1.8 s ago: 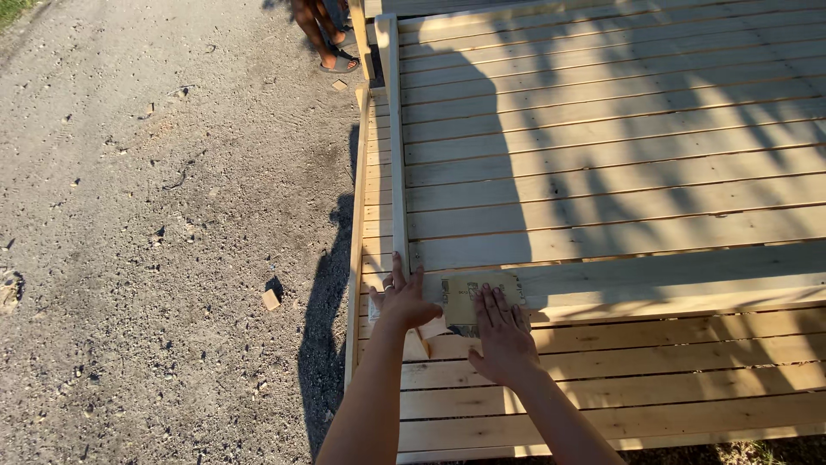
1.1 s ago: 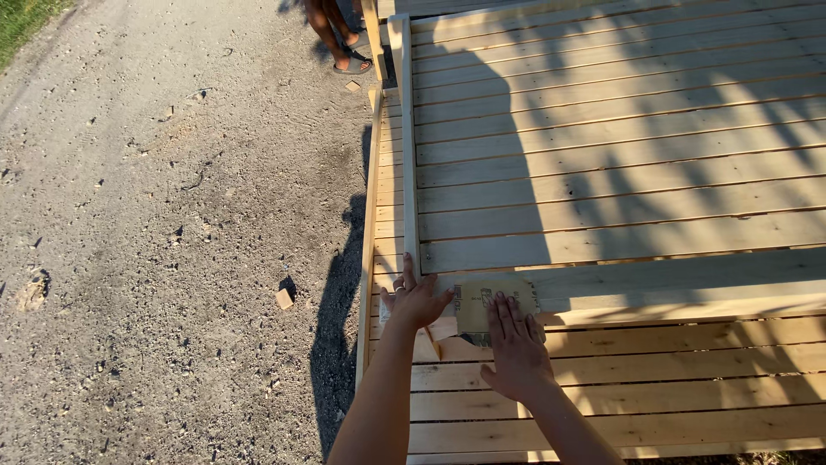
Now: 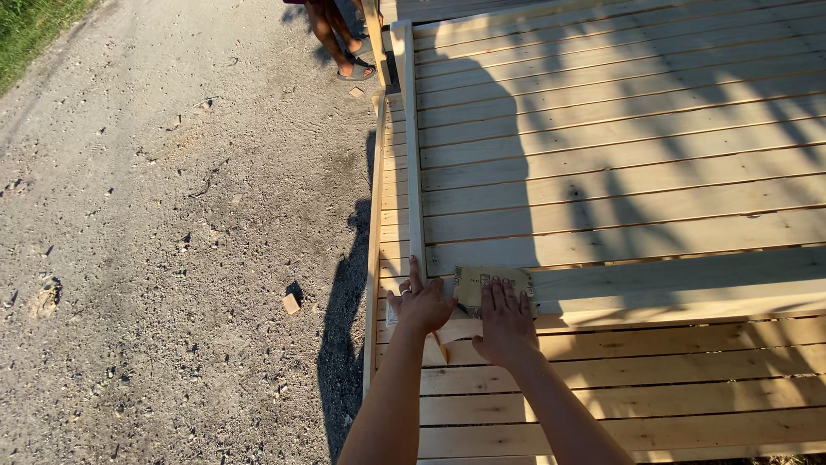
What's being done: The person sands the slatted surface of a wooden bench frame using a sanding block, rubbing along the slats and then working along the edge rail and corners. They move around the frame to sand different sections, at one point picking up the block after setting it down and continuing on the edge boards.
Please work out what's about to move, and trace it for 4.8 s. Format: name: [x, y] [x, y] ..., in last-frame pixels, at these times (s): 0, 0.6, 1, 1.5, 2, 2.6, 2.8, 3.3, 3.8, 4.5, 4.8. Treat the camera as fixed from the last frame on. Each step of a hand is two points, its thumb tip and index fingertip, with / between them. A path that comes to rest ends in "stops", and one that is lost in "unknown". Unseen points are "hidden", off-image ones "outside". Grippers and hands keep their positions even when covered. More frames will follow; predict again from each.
tan sandpaper sheet: [488, 288] [492, 308] [496, 309] [502, 293] [499, 293] [528, 303] [597, 292] [629, 293] [584, 288] [396, 277] [408, 287]
left hand: [457, 301]/[440, 281] [459, 304]/[441, 281] [456, 311]/[441, 281] [452, 312]/[441, 282] [450, 306]/[439, 281] [445, 305]/[433, 275] [451, 289]/[423, 257] [450, 279]/[422, 256] [404, 273]/[388, 260] [376, 292]/[361, 275] [424, 293]/[400, 270]
right hand: [478, 344]/[490, 287] [492, 371]/[495, 308] [495, 372]/[501, 307] [502, 359]/[507, 297] [505, 355]/[505, 296] [530, 372]/[535, 309] [570, 352]/[596, 289] [602, 343]/[625, 287] [556, 316]/[585, 280] [386, 319]/[384, 279] [398, 346]/[389, 300]

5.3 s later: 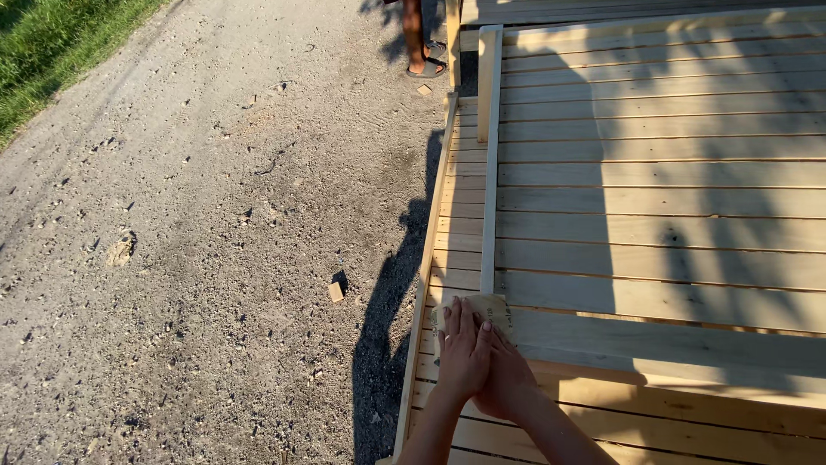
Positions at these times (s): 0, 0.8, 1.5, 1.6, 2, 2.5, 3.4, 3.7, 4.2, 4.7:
tan sandpaper sheet: [474, 314] [473, 314] [476, 324] [475, 317] [471, 322] [468, 323] [478, 322] [477, 316] [472, 316] [437, 328]
left hand: [486, 323]/[463, 299] [483, 303]/[458, 280] [473, 319]/[443, 297] [468, 312]/[441, 296] [462, 317]/[437, 301] [460, 321]/[432, 303] [469, 314]/[464, 303] [464, 303]/[461, 299] [474, 322]/[452, 294] [476, 294]/[451, 273]
right hand: [466, 370]/[458, 325] [522, 320]/[531, 287] [516, 311]/[526, 283] stops

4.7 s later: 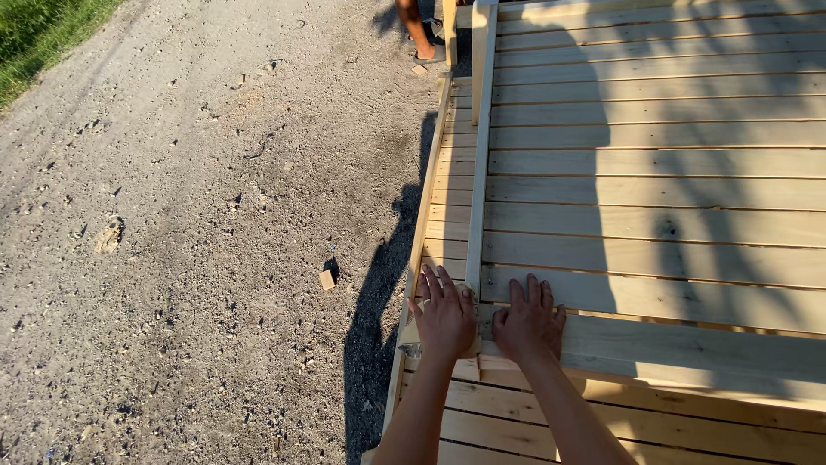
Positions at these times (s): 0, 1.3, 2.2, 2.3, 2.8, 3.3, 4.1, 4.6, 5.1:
tan sandpaper sheet: [423, 325] [424, 325] [467, 264] [457, 275] [467, 296] [467, 289] [472, 257] [474, 255] [473, 249]
left hand: [463, 290]/[438, 267] [475, 306]/[446, 279] [462, 279]/[451, 285] [452, 298]/[441, 291] [477, 294]/[456, 299] [470, 290]/[460, 305] [474, 261]/[467, 279] [476, 262]/[465, 275] [475, 255]/[468, 271]

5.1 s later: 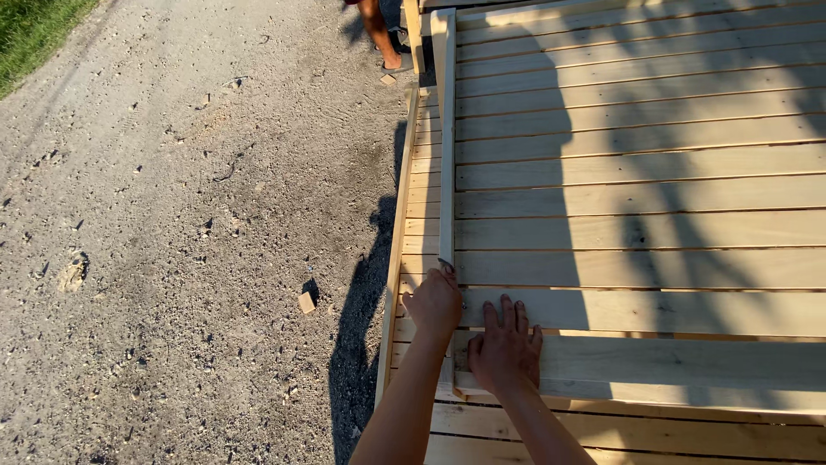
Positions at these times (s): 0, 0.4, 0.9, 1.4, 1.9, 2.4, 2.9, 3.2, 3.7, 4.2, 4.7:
tan sandpaper sheet: [445, 266] [444, 258] [445, 271] [447, 267] [403, 348] [411, 324] [417, 320] [446, 266] [447, 259] [443, 255] [445, 246]
left hand: [447, 273]/[442, 289] [445, 258]/[444, 281] [446, 273]/[445, 297] [449, 270]/[445, 291] [455, 358]/[429, 324] [464, 348]/[448, 303] [462, 333]/[429, 296] [459, 297]/[428, 259] [459, 287]/[430, 249] [456, 279]/[426, 243] [456, 277]/[428, 241]

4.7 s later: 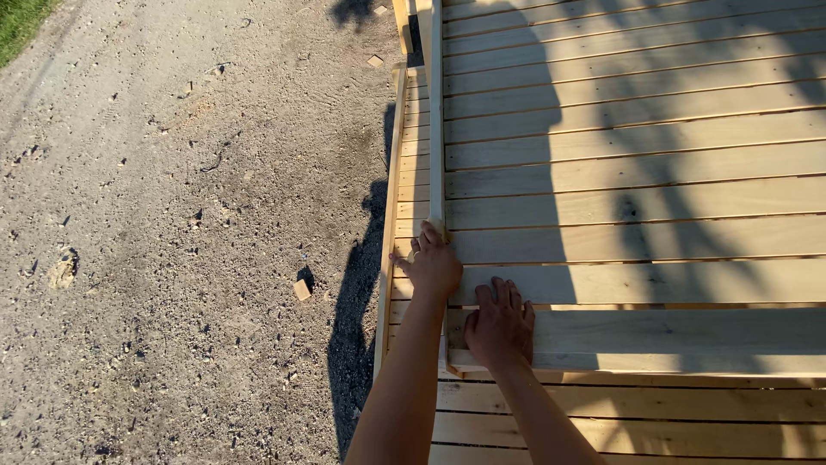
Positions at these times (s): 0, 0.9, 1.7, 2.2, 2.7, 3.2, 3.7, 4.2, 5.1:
tan sandpaper sheet: [436, 229] [437, 245] [437, 271] stops
left hand: [448, 259]/[419, 224] [450, 270]/[420, 233] [454, 301]/[418, 258] [448, 295]/[419, 255] [450, 297]/[420, 257] [450, 295]/[422, 263] [454, 289]/[429, 268] [451, 292]/[426, 275] [452, 280]/[427, 266]

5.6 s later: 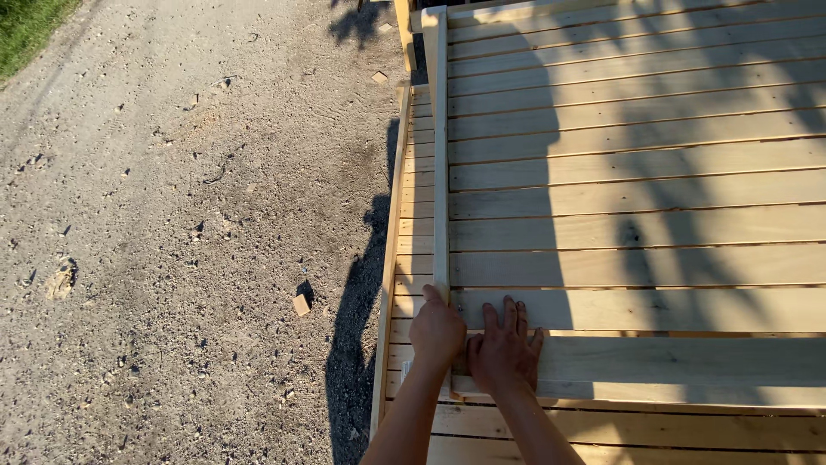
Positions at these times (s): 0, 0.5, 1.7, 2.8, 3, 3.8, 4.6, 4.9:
tan sandpaper sheet: [440, 293] [439, 291] [435, 272] [441, 290] [439, 245] [440, 272] [440, 232] [439, 265]
left hand: [453, 305]/[427, 290] [449, 307]/[426, 288] [459, 284]/[447, 277] [457, 300]/[435, 293] [455, 255]/[434, 249] [456, 288]/[432, 275] [451, 244]/[431, 233] [454, 278]/[432, 267]
right hand: [478, 337]/[491, 305] [477, 336]/[490, 303] [465, 334]/[460, 293] [467, 327]/[465, 288] stops

